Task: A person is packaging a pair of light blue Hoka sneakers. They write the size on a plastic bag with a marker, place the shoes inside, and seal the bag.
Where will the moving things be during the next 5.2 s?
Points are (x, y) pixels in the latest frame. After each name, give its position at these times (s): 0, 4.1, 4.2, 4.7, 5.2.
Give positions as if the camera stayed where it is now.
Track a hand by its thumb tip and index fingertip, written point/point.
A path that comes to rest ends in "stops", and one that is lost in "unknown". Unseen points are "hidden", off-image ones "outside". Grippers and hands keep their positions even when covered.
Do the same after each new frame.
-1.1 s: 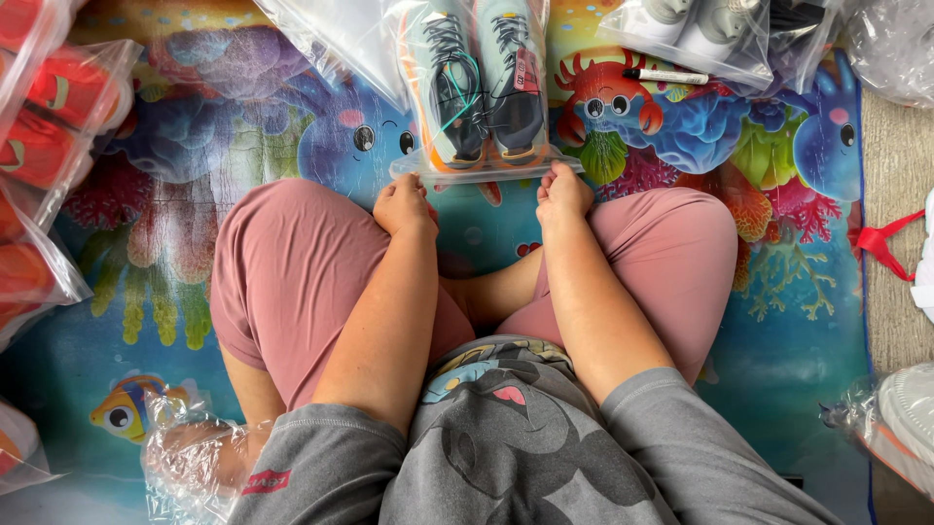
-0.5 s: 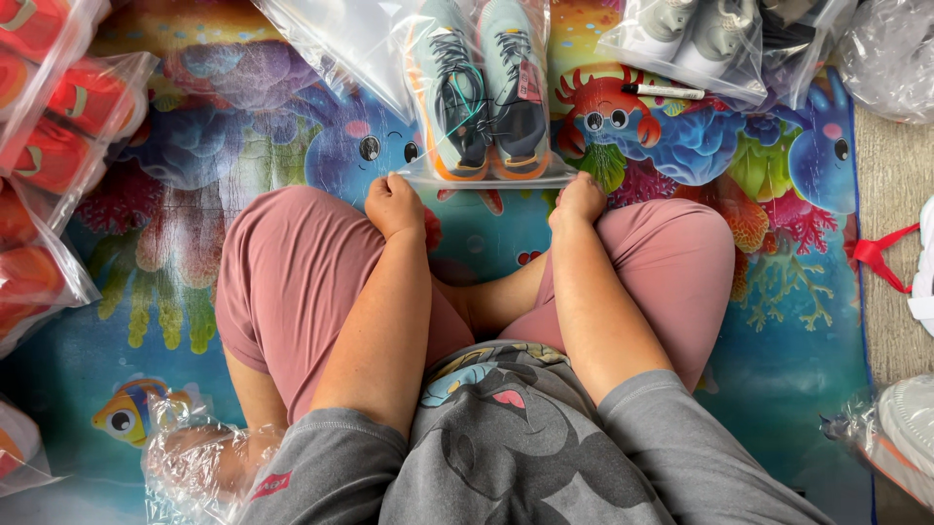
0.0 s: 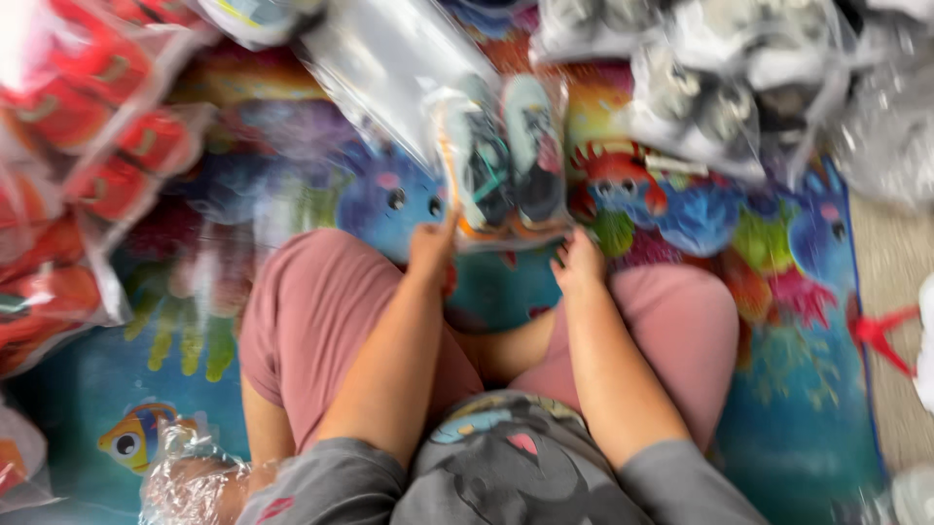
light blue Hoka sneaker: hidden (909, 361) (895, 359) (871, 347) (878, 367)
right hand: (576, 218)/(565, 231) (903, 388)/outside (903, 371)/outside (880, 357)/(913, 364) outside

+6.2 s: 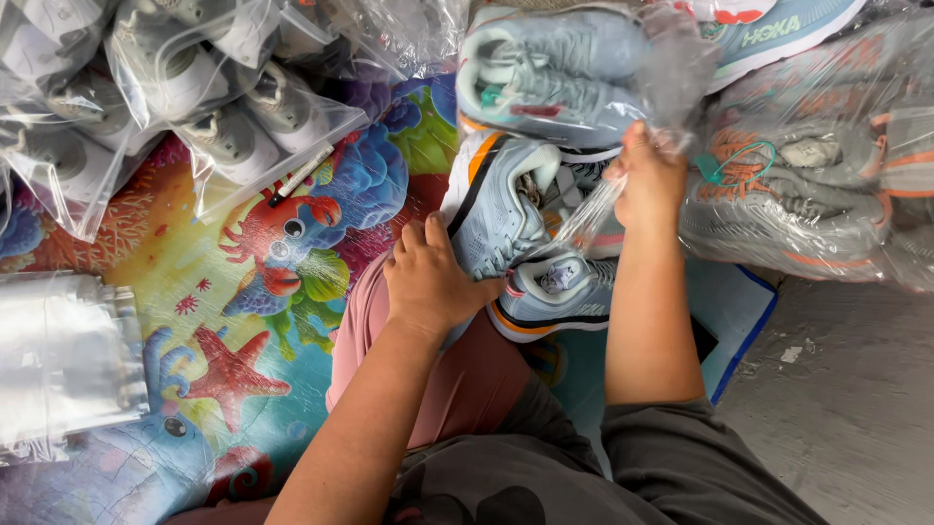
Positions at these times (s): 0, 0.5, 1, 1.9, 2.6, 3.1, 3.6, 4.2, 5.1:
light blue Hoka sneaker: (493, 219) (464, 225) (466, 230) (279, 317) (281, 353) (295, 337) (279, 343) (253, 456) (231, 455)
light blue Hoka sneaker: (559, 292) (559, 292) (571, 300) outside (489, 411) (494, 320) (493, 265) (261, 373) (2, 487)
pair of mint and orange Nike sneakers: (584, 190) (584, 190) (584, 190) (584, 190) (584, 190) (584, 190) (584, 190) (400, 194) (405, 173)
pair of light blue sneakers with teal stuffing: (555, 80) (555, 80) (555, 80) (555, 80) (555, 80) (555, 80) (555, 80) (467, 86) (453, 100)
crinkled clear plastic wrap: (664, 117) (686, 175) (661, 173) (534, 231) (597, 199) (609, 176) (633, 173) (549, 135) (481, 196)
left hand: (508, 296)/(440, 230) (487, 268)/(415, 230) (490, 283)/(419, 235) (344, 384)/(244, 371) (411, 366)/(394, 260) (402, 270)/(397, 265) (372, 279)/(374, 273) (153, 430)/(158, 403) outside
right hand: (630, 133)/(623, 148) (690, 217)/(695, 249) (572, 270)/(579, 253) (452, 368)/(443, 330) (538, 347)/(546, 326) (542, 350)/(550, 346) (630, 310)/(650, 332) (631, 219)/(630, 214) (408, 216)/(414, 213)

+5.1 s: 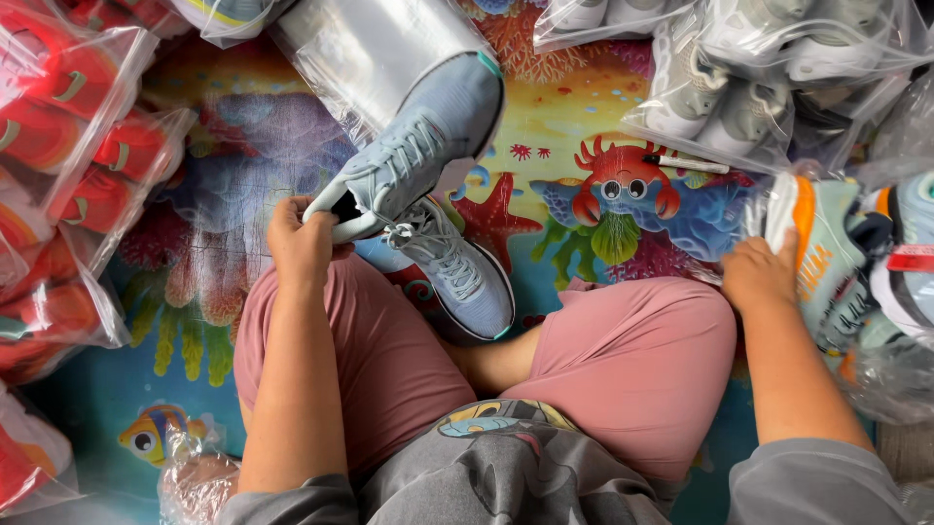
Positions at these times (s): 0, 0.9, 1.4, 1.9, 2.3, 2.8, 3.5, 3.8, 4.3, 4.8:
light blue Hoka sneaker: (452, 270) (479, 221) (534, 241) (420, 265) (358, 212) (360, 240) (418, 250) (429, 315) (448, 283) (459, 187)
light blue Hoka sneaker: (413, 149) (367, 99) (510, 154) (474, 177) (474, 177) (478, 167) (484, 138) (451, 175) (567, 176) (521, 176)
pair of mint and orange Nike sneakers: (825, 262) (815, 297) stops
pair of light blue sneakers with teal stuffing: (908, 255) outside stops
crinkled clear plastic wrap: (861, 343) (815, 349) stops
left hand: (334, 226)/(325, 215) (340, 220)/(309, 177) (472, 218)/(482, 226) (357, 248)/(383, 269) (404, 228)/(365, 226) (387, 254)/(373, 213) (378, 260)/(419, 245) (398, 293)/(409, 304) (377, 278)/(421, 274) (457, 248)/(431, 214)
right hand: (722, 270)/(718, 270) (518, 278)/(549, 207) (595, 195)/(563, 184) (522, 226)/(506, 236) (520, 240)/(523, 243) (441, 206)/(480, 204) (514, 204)/(535, 164) (502, 227)/(509, 215) (597, 238)/(614, 200) (534, 229)/(551, 198)

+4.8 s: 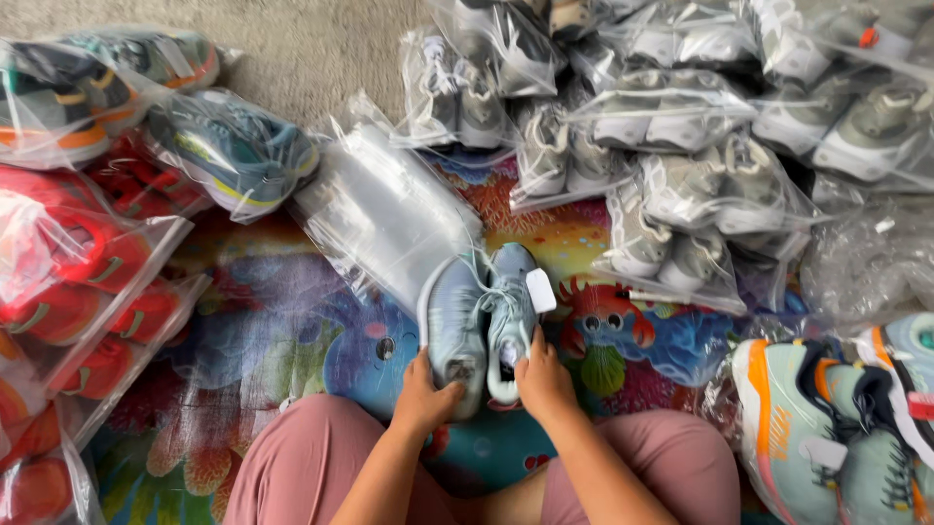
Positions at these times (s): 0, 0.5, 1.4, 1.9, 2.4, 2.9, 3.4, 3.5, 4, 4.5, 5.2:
light blue Hoka sneaker: (454, 332) (431, 336) (435, 331) (378, 336) (367, 335) (278, 315) (263, 322) stops
light blue Hoka sneaker: (511, 321) (494, 339) (497, 337) (445, 321) (415, 318) (322, 266) (317, 278) stops
clear zip bag: hidden hidden hidden hidden hidden hidden (383, 215) (388, 221) (407, 261) (473, 337) (504, 363)
left hand: (456, 394)/(427, 358) (431, 383)/(404, 361) (492, 395)/(456, 373) (426, 382)/(423, 379) (378, 391)/(355, 371) (283, 375)/(267, 355) (413, 331)/(390, 307) (433, 337)/(417, 313) (420, 322)/(405, 307) (483, 377)/(470, 393) (504, 434)/(479, 384)
right hand: (526, 368)/(538, 337) (521, 339)/(535, 331) (544, 309)/(558, 291) (449, 380)/(477, 330) (438, 380)/(452, 319) (357, 309)/(362, 272) (416, 304)/(404, 278) (417, 306)/(405, 291) (429, 339)/(438, 340) (492, 364)/(512, 346) (490, 341)/(528, 324)

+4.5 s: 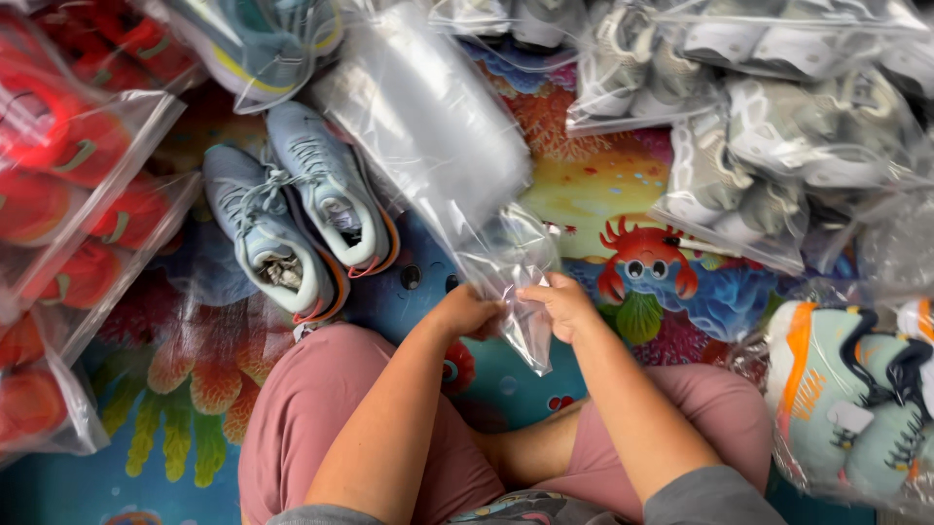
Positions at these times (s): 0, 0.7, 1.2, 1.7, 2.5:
clear zip bag: (504, 270) (535, 300) (567, 289) (533, 269) (562, 284)
white marker with black cap: (702, 244) (702, 244) (701, 243) (701, 242) (596, 275)
left hand: (511, 313)/(495, 328) (530, 372)/(503, 318) (503, 316)/(509, 311) (502, 347)/(496, 270) (534, 273)/(521, 244)
right hand: (521, 299)/(540, 281) (522, 275)/(561, 258) (523, 287)/(558, 254) (622, 257)/(631, 231) (647, 253)/(662, 241)

